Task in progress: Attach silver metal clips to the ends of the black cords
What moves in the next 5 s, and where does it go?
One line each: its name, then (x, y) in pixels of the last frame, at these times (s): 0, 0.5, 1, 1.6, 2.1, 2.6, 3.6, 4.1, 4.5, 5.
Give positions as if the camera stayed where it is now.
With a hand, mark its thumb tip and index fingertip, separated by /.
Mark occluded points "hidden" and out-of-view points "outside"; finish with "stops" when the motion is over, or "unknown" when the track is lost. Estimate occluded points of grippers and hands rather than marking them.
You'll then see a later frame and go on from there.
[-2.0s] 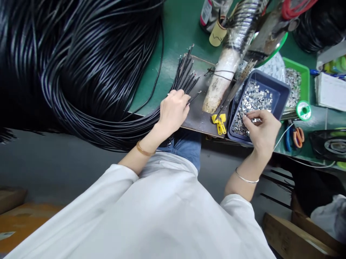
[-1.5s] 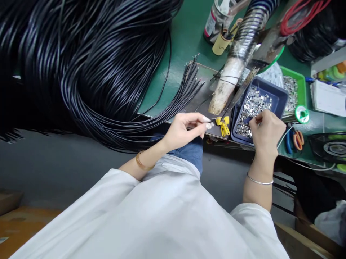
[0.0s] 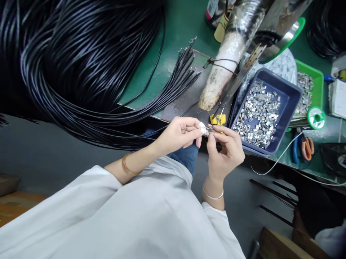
black cord: (199, 129) (199, 126) (199, 126) (200, 122) (199, 119) (200, 120) (199, 124) (200, 123) stops
silver metal clip: (209, 130) (208, 128) (208, 130) (211, 124) (211, 121) (211, 121) (209, 125) (210, 124) (211, 119) (211, 121)
left hand: (211, 134)/(205, 138) (210, 130)/(206, 131) (208, 131)/(207, 133) (209, 127)/(209, 129) (209, 123)/(209, 124) (209, 121)/(209, 125) (208, 128)/(206, 130) (207, 127)/(208, 129) (207, 122)/(212, 123) (205, 126)/(210, 125)
right hand: (213, 135)/(212, 133) (220, 135)/(223, 134) (223, 135)/(225, 136) (211, 133)/(213, 135) (212, 129)/(215, 127) (211, 128)/(214, 127) (211, 130)/(213, 129) (211, 130)/(213, 128) (210, 126)/(212, 123) (212, 130)/(215, 127)

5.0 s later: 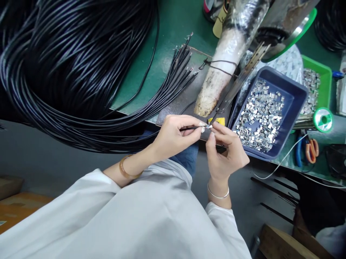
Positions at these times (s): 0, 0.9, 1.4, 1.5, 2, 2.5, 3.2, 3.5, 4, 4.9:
black cord: hidden hidden hidden hidden hidden hidden (209, 155) (197, 137) (198, 136) (196, 139)
silver metal clip: hidden hidden hidden hidden hidden hidden (250, 127) (222, 138) (208, 137) (207, 139)
thin solder wire: hidden hidden hidden hidden hidden (271, 151) (244, 134) (235, 128) (221, 119) (217, 120)
left hand: (202, 132)/(207, 131) (204, 138)/(208, 138) (206, 130)/(208, 134) (207, 129)/(209, 133) (206, 131)/(208, 133) (194, 148)/(194, 149) (209, 157)/(213, 156) (205, 141)/(206, 138) (205, 140)/(206, 140) (208, 145)/(206, 143)
right hand: (210, 136)/(212, 134) (228, 143)/(231, 137) (209, 137)/(212, 137) (209, 135)/(213, 135) (208, 136)/(210, 139) (317, 185)/(331, 182) (254, 124)/(255, 128) (228, 139)/(233, 143) (211, 138)/(211, 137) (210, 141)/(212, 138)

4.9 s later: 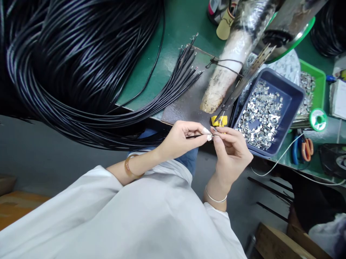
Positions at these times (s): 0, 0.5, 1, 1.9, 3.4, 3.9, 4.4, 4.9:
black cord: (201, 135) (197, 133) (197, 133) (201, 123) (202, 122) (205, 127) (204, 134) (201, 128)
silver metal clip: (212, 135) (207, 134) (207, 135) (213, 124) (212, 123) (216, 127) (214, 134) (213, 130)
left hand: (213, 141)/(210, 139) (208, 137)/(204, 139) (208, 137)/(203, 139) (212, 127)/(212, 128) (213, 126)/(213, 126) (212, 131)/(214, 133) (203, 136)/(212, 133) (206, 129)/(209, 132)
right hand: (215, 138)/(217, 134) (217, 139)/(222, 134) (222, 140)/(223, 137) (214, 132)/(218, 133) (213, 131)/(216, 126) (223, 140)/(227, 136) (218, 135)/(217, 138) (213, 136)/(215, 137)

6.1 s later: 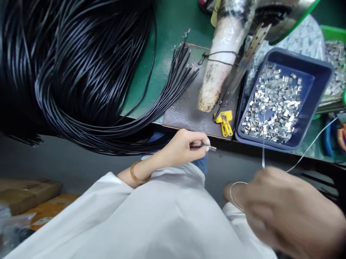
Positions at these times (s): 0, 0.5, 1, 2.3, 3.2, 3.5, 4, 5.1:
black cord: hidden hidden hidden (227, 207) (206, 134) (208, 138) (202, 129) (203, 123)
silver metal clip: hidden hidden hidden (260, 112) (217, 135) (219, 139) (212, 128) (214, 122)
bunch of black cords: (157, 110) (157, 110) (142, 120) (157, 122) stops
left hand: (205, 148)/(205, 151) (162, 123)/(156, 100) (147, 123)/(145, 119) (198, 202)/(212, 194) (217, 139)/(216, 141) (215, 142)/(216, 142) (211, 134)/(210, 130) (211, 126)/(212, 126)

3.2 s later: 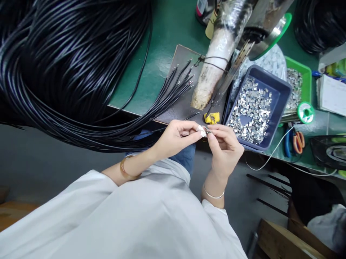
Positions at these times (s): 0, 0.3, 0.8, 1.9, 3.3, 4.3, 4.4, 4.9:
black cord: (197, 131) (198, 135) (194, 126) (194, 120) stops
silver metal clip: (207, 132) (208, 136) (202, 125) (205, 120) stops
left hand: (206, 135)/(205, 138) (205, 138)/(206, 138) (202, 131)/(201, 128) (202, 123)/(203, 124) (202, 122)/(203, 124) (201, 123)/(201, 127) (201, 124)/(201, 127) (203, 124)/(204, 123)
right hand: (208, 134)/(208, 132) (209, 137)/(209, 135) (226, 135)/(225, 129) (206, 131)/(209, 132) (206, 131)/(208, 134) (208, 130)/(209, 129) (207, 130)/(209, 130) (207, 129)/(208, 126)

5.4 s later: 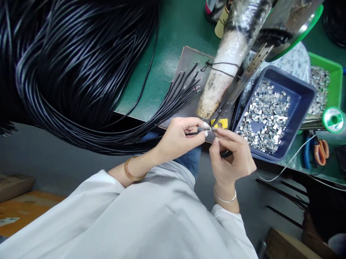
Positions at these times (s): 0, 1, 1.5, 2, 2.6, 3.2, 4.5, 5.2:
black cord: hidden hidden hidden hidden (203, 177) (198, 138) (199, 134) (199, 128)
silver metal clip: hidden hidden hidden hidden hidden (259, 127) (210, 138) (210, 130)
left hand: (208, 134)/(209, 134) (207, 132)/(207, 137) (207, 133)/(210, 134) (200, 150)/(204, 145) (208, 180)/(209, 180) (206, 145)/(207, 141) (215, 142)/(207, 141) (210, 132)/(211, 133)
right hand: (214, 140)/(216, 142) (211, 137)/(213, 135) (210, 138)/(213, 141) (268, 160)/(276, 154) (261, 123)/(261, 127) (270, 124)/(268, 129) (226, 146)/(222, 142) (213, 141)/(213, 144)

